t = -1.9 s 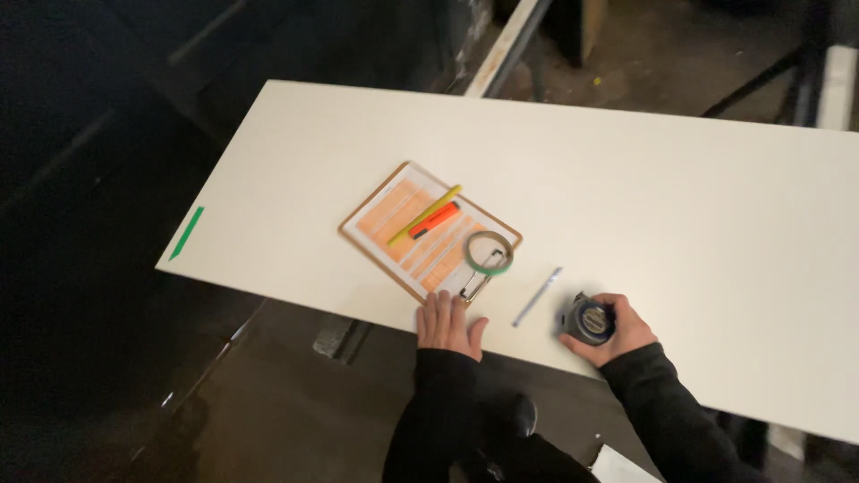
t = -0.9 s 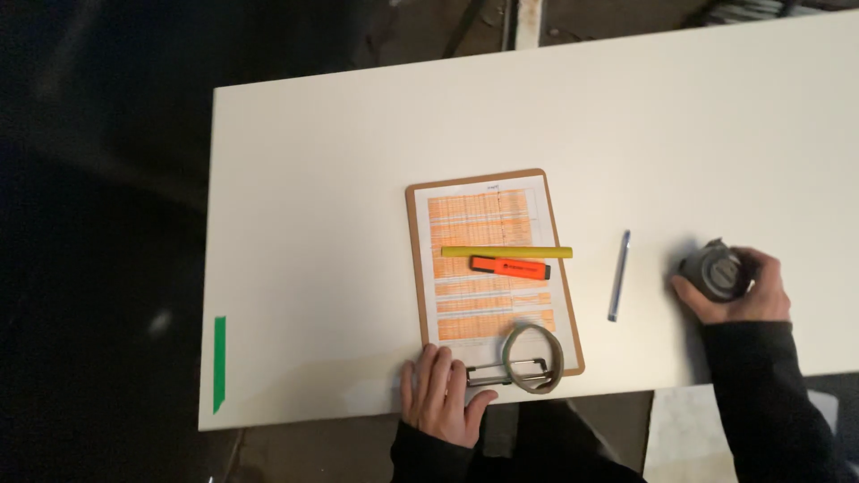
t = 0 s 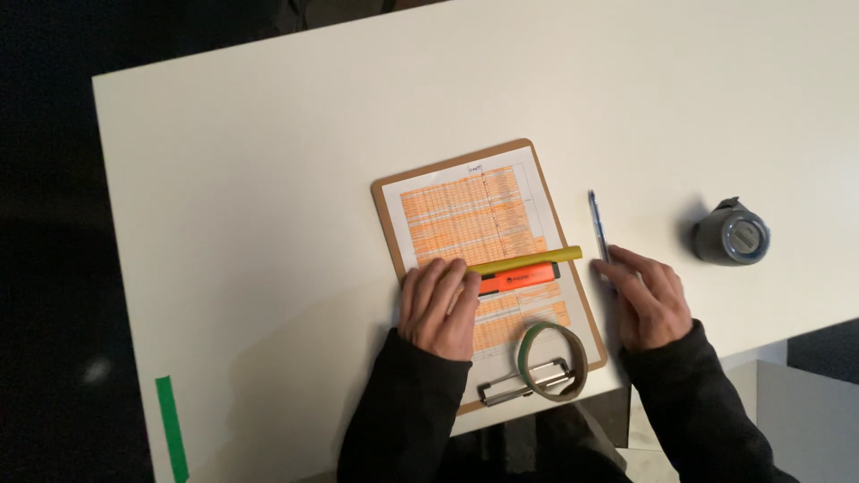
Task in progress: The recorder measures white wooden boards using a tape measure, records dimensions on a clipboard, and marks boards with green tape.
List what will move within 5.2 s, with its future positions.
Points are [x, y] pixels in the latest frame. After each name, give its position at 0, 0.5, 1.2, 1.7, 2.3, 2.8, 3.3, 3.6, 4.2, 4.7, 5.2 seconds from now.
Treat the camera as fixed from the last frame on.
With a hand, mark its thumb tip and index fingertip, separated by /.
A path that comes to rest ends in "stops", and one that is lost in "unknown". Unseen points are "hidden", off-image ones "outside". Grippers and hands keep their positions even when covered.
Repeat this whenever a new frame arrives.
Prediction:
blue ballpoint pen: [599, 231] [616, 242] [579, 199] [573, 233] [565, 281] [553, 276] [547, 275] [548, 277] [648, 265] [617, 234] [617, 234]
orange highlighter: [519, 278] [519, 278] [519, 278] [519, 278] [519, 278] [519, 278] [519, 278] [519, 278] [519, 278] [510, 278] [519, 371]
black highlighter cap: [487, 272] [487, 272] [487, 272] [487, 272] hidden hidden hidden hidden hidden hidden [452, 367]
roll of green tape: [552, 361] [552, 361] [552, 361] [552, 361] [552, 361] [552, 361] [552, 361] [552, 361] [552, 361] [565, 333] [590, 327]
yellow stick: [521, 262] [521, 262] [521, 262] [509, 253] [511, 255] [495, 259] [493, 260] [493, 262] [513, 260] [495, 258] [495, 258]
left hand: [468, 294]/[471, 274] [478, 300]/[475, 274] [483, 309]/[474, 271] [469, 290]/[465, 255] [491, 286]/[479, 262] [491, 276]/[479, 258] [491, 276]/[478, 260] [492, 277]/[478, 259] [495, 293]/[481, 265] [479, 302]/[470, 280] [458, 373]/[457, 364]
right hand: [621, 287]/[602, 266] [621, 287]/[622, 261] [622, 303]/[617, 286] [574, 253]/[594, 256] [559, 262]/[551, 238] [519, 253]/[523, 250] [514, 248]/[518, 244] [516, 249]/[518, 245] [623, 231]/[631, 228] [522, 350]/[545, 330] [499, 377]/[492, 365]

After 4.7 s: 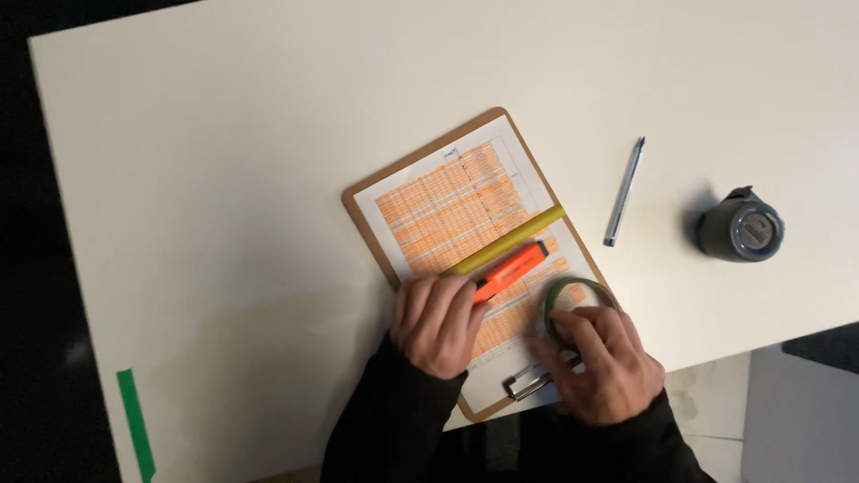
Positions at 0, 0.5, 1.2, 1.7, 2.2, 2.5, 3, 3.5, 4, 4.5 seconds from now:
orange highlighter: [511, 270] [532, 376] [466, 293] [419, 270] [419, 266] [417, 262] [426, 254] [446, 248] [463, 236] [490, 231]
black highlighter cap: hidden [472, 381] [413, 372] stops
roll of green tape: [580, 309] [595, 296] stops
left hand: [484, 302]/[470, 283] [478, 385]/[475, 376] [412, 378]/[390, 365] [397, 365]/[388, 362] [400, 363]/[391, 360] [400, 364]/[391, 360] [397, 363]/[396, 356] [408, 377]/[394, 359] [405, 374]/[398, 359] [405, 369]/[397, 363]
right hand: [539, 342]/[560, 316] [522, 377]/[511, 363] [469, 276]/[476, 282] [429, 270]/[443, 268] [427, 272]/[441, 270] [427, 269]/[442, 267] [433, 261]/[451, 259] [452, 252]/[468, 251] [469, 236]/[480, 238] [492, 231]/[502, 230]

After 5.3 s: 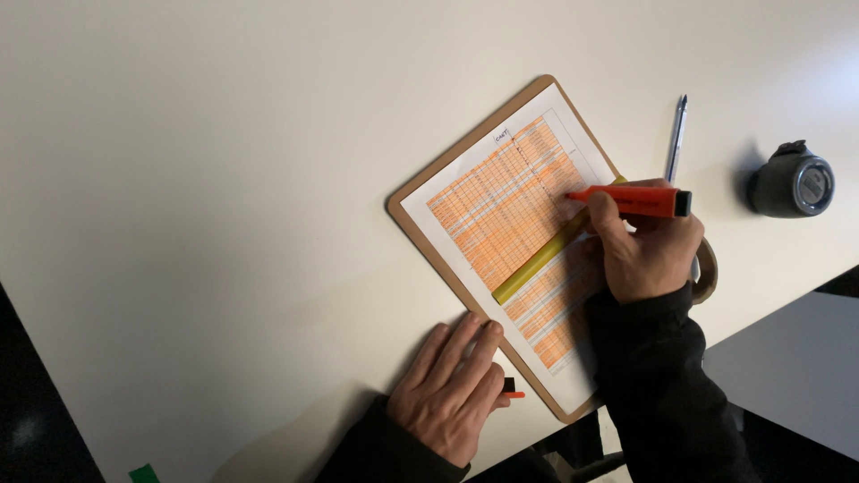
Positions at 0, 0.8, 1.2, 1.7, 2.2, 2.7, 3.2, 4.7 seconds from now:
orange highlighter: [635, 201] [679, 287] [602, 438] [592, 444] [554, 420] [421, 272] [431, 230] [458, 248]
black highlighter cap: [510, 386] [493, 376] [505, 405] [521, 434] [498, 413] [399, 323] [419, 279] [424, 277]
left hand: [507, 400]/[488, 376] [499, 390]/[479, 376] [526, 440]/[509, 409] outside/[530, 443] [505, 448]/[509, 439] [419, 346]/[403, 360] [464, 291]/[437, 304] [459, 287]/[433, 268]
right hand: [598, 196]/[598, 199] [663, 291]/[654, 279] [594, 474]/[589, 442] outside/[591, 461] outside/[555, 446] [624, 410]/[631, 376] [701, 349]/[702, 323] [728, 189]/[819, 140]

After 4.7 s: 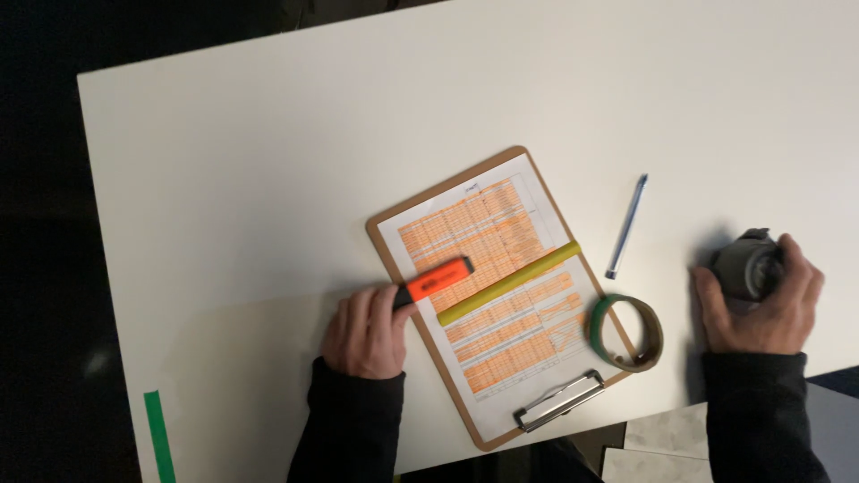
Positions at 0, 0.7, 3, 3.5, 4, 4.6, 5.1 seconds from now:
dark grey tape measure: [749, 267] [747, 266] [739, 251] [747, 249] [743, 246] [738, 228] [734, 229]
orange highlighter: [439, 278] [450, 270] [442, 258] stops
black highlighter cap: [401, 295] [415, 287] [401, 278] stops
right hand: [699, 276]/[786, 246] [705, 278]/[781, 254] [696, 267]/[771, 238] [700, 262]/[778, 237] [703, 261]/[777, 235] [698, 245]/[767, 214] [692, 245]/[765, 213]

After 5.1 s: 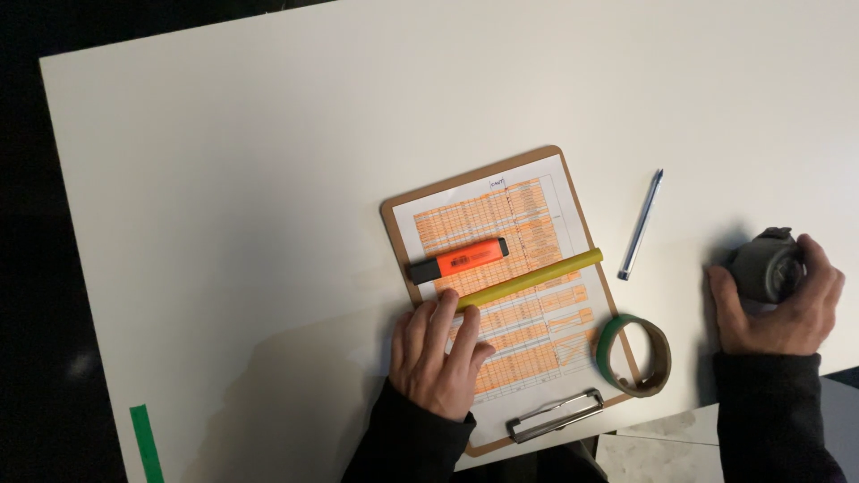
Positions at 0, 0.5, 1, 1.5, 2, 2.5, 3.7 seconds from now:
dark grey tape measure: [769, 267] [769, 313] outside outside outside outside outside
yellow stick: [528, 280] [509, 272] hidden hidden hidden hidden hidden
left hand: [487, 355]/[471, 315] [499, 344]/[489, 315] outside outside outside outside outside
right hand: [719, 277]/[804, 256] [722, 315]/[814, 284] outside outside outside outside outside

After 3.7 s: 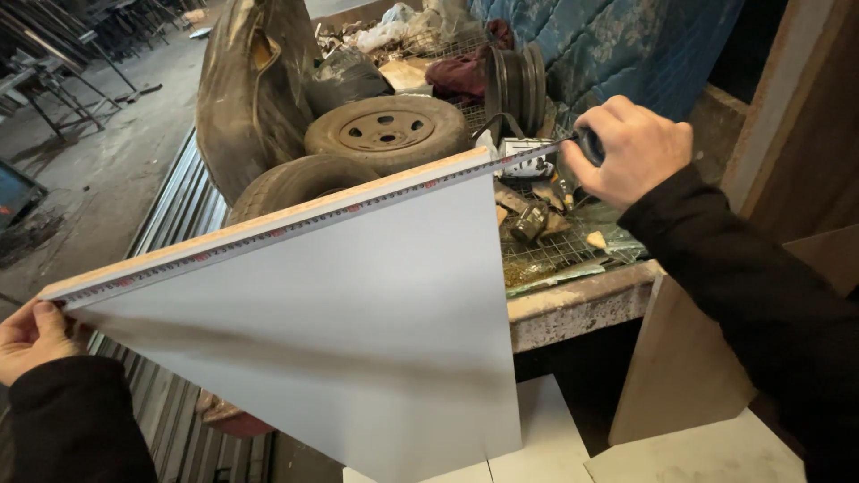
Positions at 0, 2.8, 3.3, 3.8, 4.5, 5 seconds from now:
dark grey tape measure: [588, 145] hidden hidden [367, 139] hidden hidden
left hand: [50, 308]/[49, 305] [460, 375]/[461, 368] [444, 374]/[443, 369] [423, 319]/[420, 325] [419, 313]/[414, 322] [419, 311]/[415, 321]
right hand: [568, 145]/[588, 130] [649, 258]/[639, 244] unknown

